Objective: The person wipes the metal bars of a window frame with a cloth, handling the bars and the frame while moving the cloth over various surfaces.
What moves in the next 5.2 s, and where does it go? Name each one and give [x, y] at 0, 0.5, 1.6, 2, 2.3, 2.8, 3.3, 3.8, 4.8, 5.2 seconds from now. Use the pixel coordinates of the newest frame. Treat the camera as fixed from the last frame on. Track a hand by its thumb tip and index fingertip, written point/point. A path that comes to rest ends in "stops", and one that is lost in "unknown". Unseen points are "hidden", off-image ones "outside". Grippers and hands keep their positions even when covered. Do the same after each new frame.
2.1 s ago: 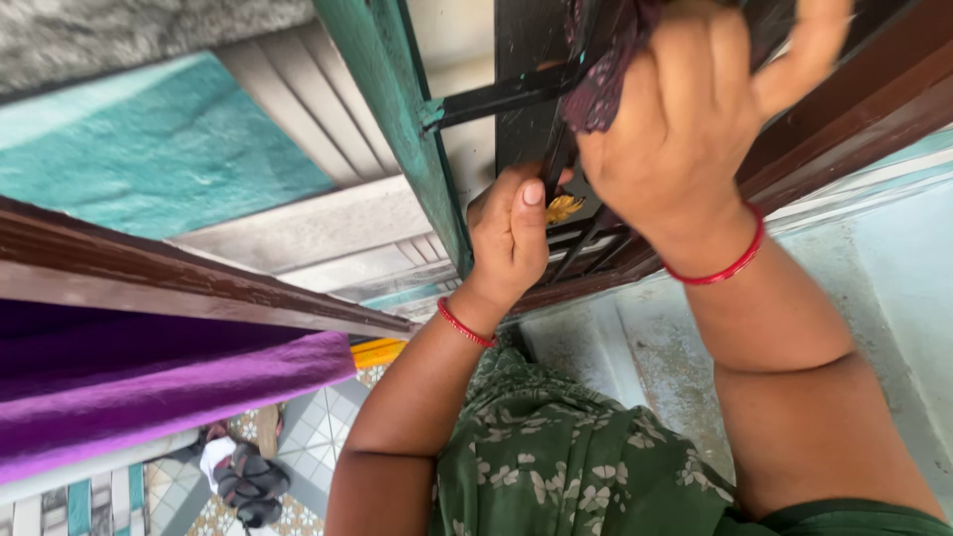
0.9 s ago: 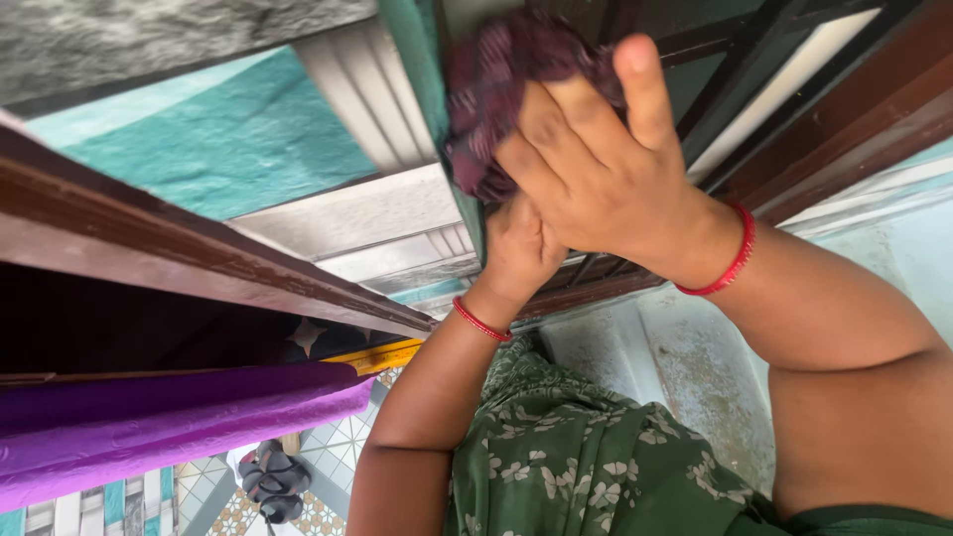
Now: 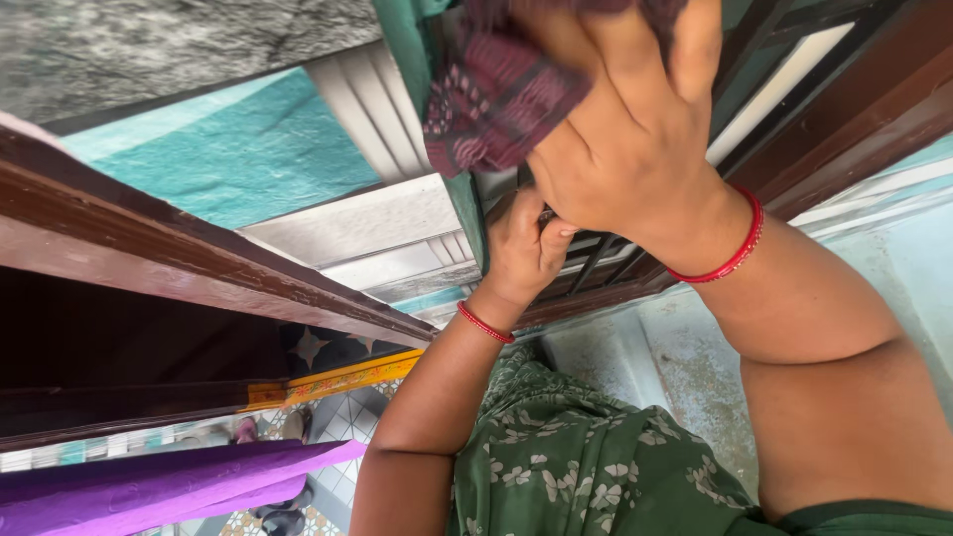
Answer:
dark maroon patterned cloth: [499, 92] [692, 34] [836, 58] [764, 187] [767, 187] [773, 188] [800, 141] [704, 185] [681, 196] [737, 154]
left hand: [574, 217]/[557, 183] [573, 215]/[561, 183] [569, 220]/[559, 191] [574, 216]/[565, 189] [573, 222]/[564, 195] [565, 226]/[557, 194] [568, 221]/[559, 193] [567, 220]/[559, 191] [558, 238]/[562, 218] [571, 239]/[569, 223]
right hand: [550, 122]/[563, 114] [603, 108]/[694, 24] [741, 101]/outside [708, 223]/[816, 173] unknown

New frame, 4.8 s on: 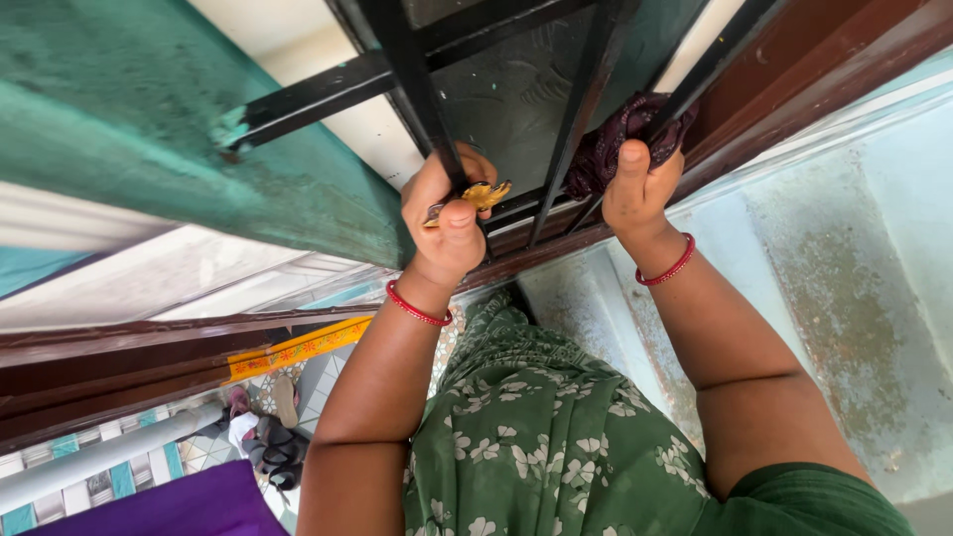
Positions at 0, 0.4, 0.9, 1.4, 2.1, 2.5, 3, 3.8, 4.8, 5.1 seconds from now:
dark maroon patterned cloth: [625, 131] [675, 74] [634, 118] [835, 140] [647, 171] [617, 164] [617, 197] [559, 183] [566, 138] [561, 208]
left hand: [459, 211]/[480, 180] [481, 209]/[493, 183] [477, 202]/[491, 187] [474, 198]/[486, 178] [471, 208]/[481, 187] [464, 206]/[473, 185] [464, 202]/[471, 186] [461, 195]/[471, 177] [459, 183]/[471, 164] [450, 186]/[464, 166]
right hand: [633, 149]/[625, 122] [764, 38]/outside [659, 126]/[649, 93] [831, 162]/[795, 128] [614, 181]/[628, 152] [610, 186]/[614, 161] [600, 220]/[606, 193] [556, 206]/[549, 189] [550, 186]/[550, 150] [546, 233]/[546, 208]

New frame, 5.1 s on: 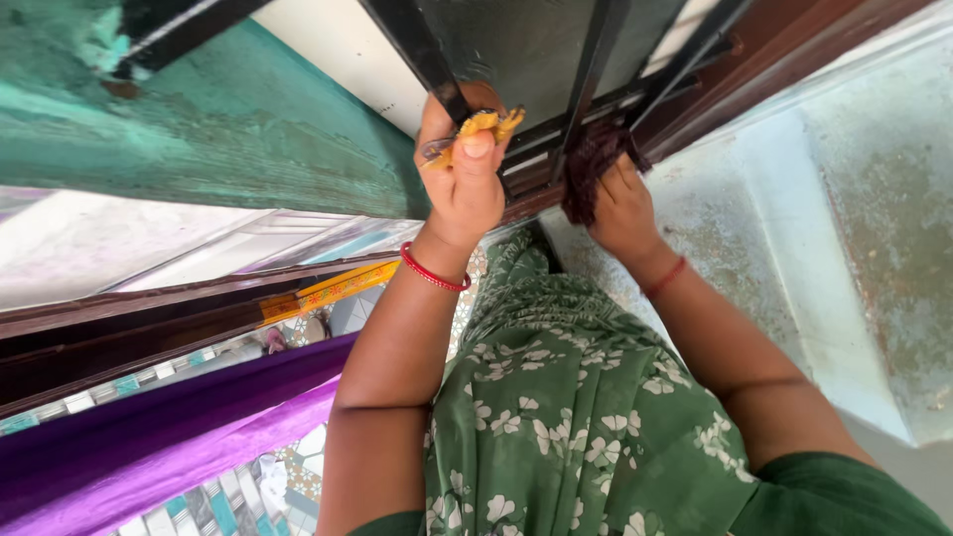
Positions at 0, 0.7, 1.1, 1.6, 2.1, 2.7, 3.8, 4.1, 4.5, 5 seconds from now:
dark maroon patterned cloth: [593, 161] [530, 154] [616, 118] [575, 194] [545, 188] [512, 165] outside outside outside outside
left hand: [475, 136]/[491, 112] [501, 133]/[502, 106] [499, 133]/[499, 109] [505, 146]/[507, 125] [525, 150]/[517, 124] [476, 238]/[462, 200] [495, 181]/[524, 120] outside outside outside
right hand: [574, 188]/[575, 160] [504, 171]/[517, 127] [614, 155]/[611, 112] [559, 218]/[552, 196] [547, 229]/[538, 200] [471, 215]/[468, 183] outside outside outside outside

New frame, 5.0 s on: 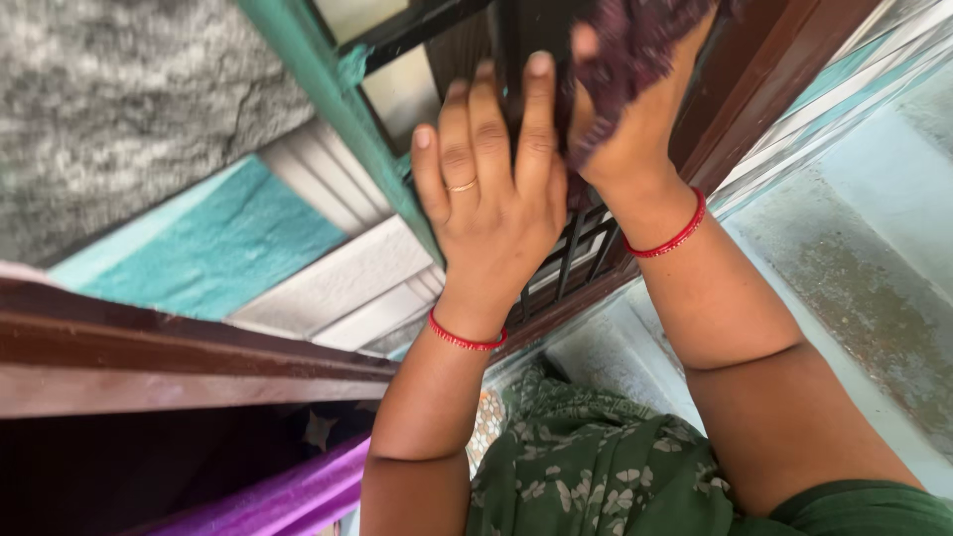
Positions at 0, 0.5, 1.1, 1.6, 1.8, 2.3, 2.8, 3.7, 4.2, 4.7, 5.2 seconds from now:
dark maroon patterned cloth: [633, 57] [507, 313] [282, 349] [224, 254] [204, 220] [236, 186] [242, 235] [379, 244] [408, 322] [412, 298] [418, 304]
left hand: [527, 136]/[533, 55] [477, 342]/[455, 293] [164, 229]/[147, 247] unknown
right hand: [576, 47]/[600, 2] [504, 353]/[483, 298] [342, 320]/[344, 294] [352, 321]/[358, 299] [357, 326]/[357, 302] [360, 325]/[361, 302] [363, 319]/[365, 296] [401, 316]/[402, 278] [426, 311]/[413, 297] [440, 296]/[415, 281] [450, 291]/[423, 272]

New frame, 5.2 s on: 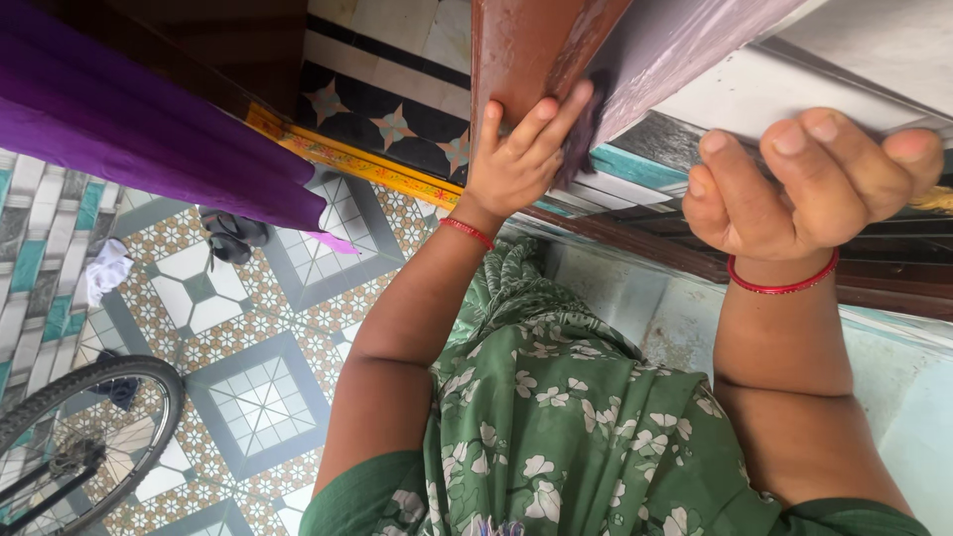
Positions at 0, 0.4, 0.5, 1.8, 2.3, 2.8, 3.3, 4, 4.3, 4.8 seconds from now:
dark maroon patterned cloth: [581, 134] [526, 174] [555, 156] [532, 171] [537, 168] [605, 211] outside outside [927, 231] outside
left hand: [548, 143]/[565, 109] [518, 206]/[512, 188] [526, 191]/[528, 168] [548, 154]/[556, 159] [569, 193]/[563, 204] [682, 299]/[679, 278] [809, 320]/[818, 281] unknown
right hand: [699, 188]/[709, 140] [709, 190]/[731, 152] [709, 193]/[729, 153] [688, 186]/[703, 150] [700, 172]/[699, 129] [682, 247]/[641, 209] outside outside [904, 200]/[919, 173] outside

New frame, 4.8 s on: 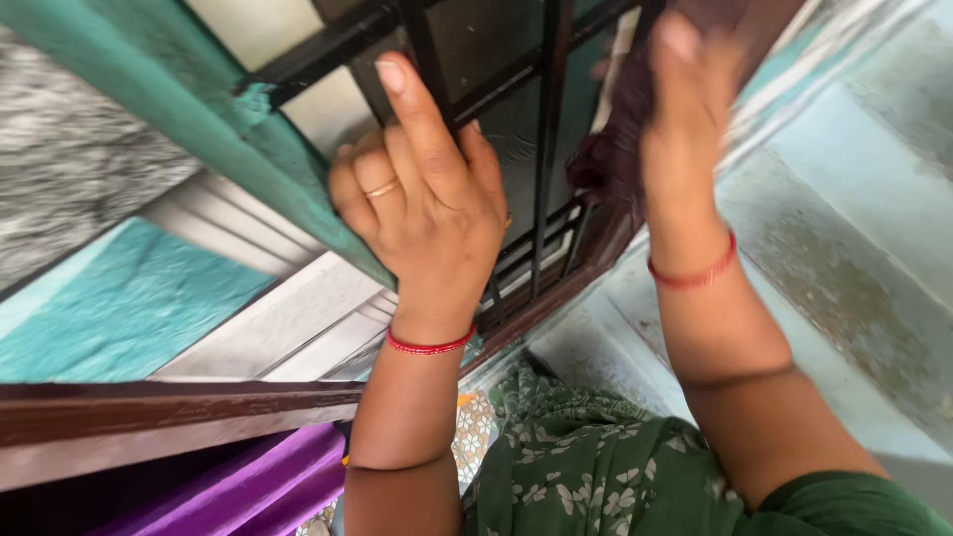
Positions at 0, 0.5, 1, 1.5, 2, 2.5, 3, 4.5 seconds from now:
dark maroon patterned cloth: [618, 149] [588, 195] [618, 128] [599, 173] [792, 3] outside hidden hidden
left hand: [453, 122]/[386, 69] [432, 147]/[387, 88] [499, 140]/[422, 97] [465, 196]/[390, 174] [453, 199]/[397, 186] [450, 203]/[399, 191] [452, 218]/[422, 212] [335, 108]/[301, 100]
right hand: [689, 70]/[688, 51] [607, 186]/[595, 168] [686, 57]/[627, 82] [614, 157]/[584, 174] [811, 13]/[769, 17] unknown

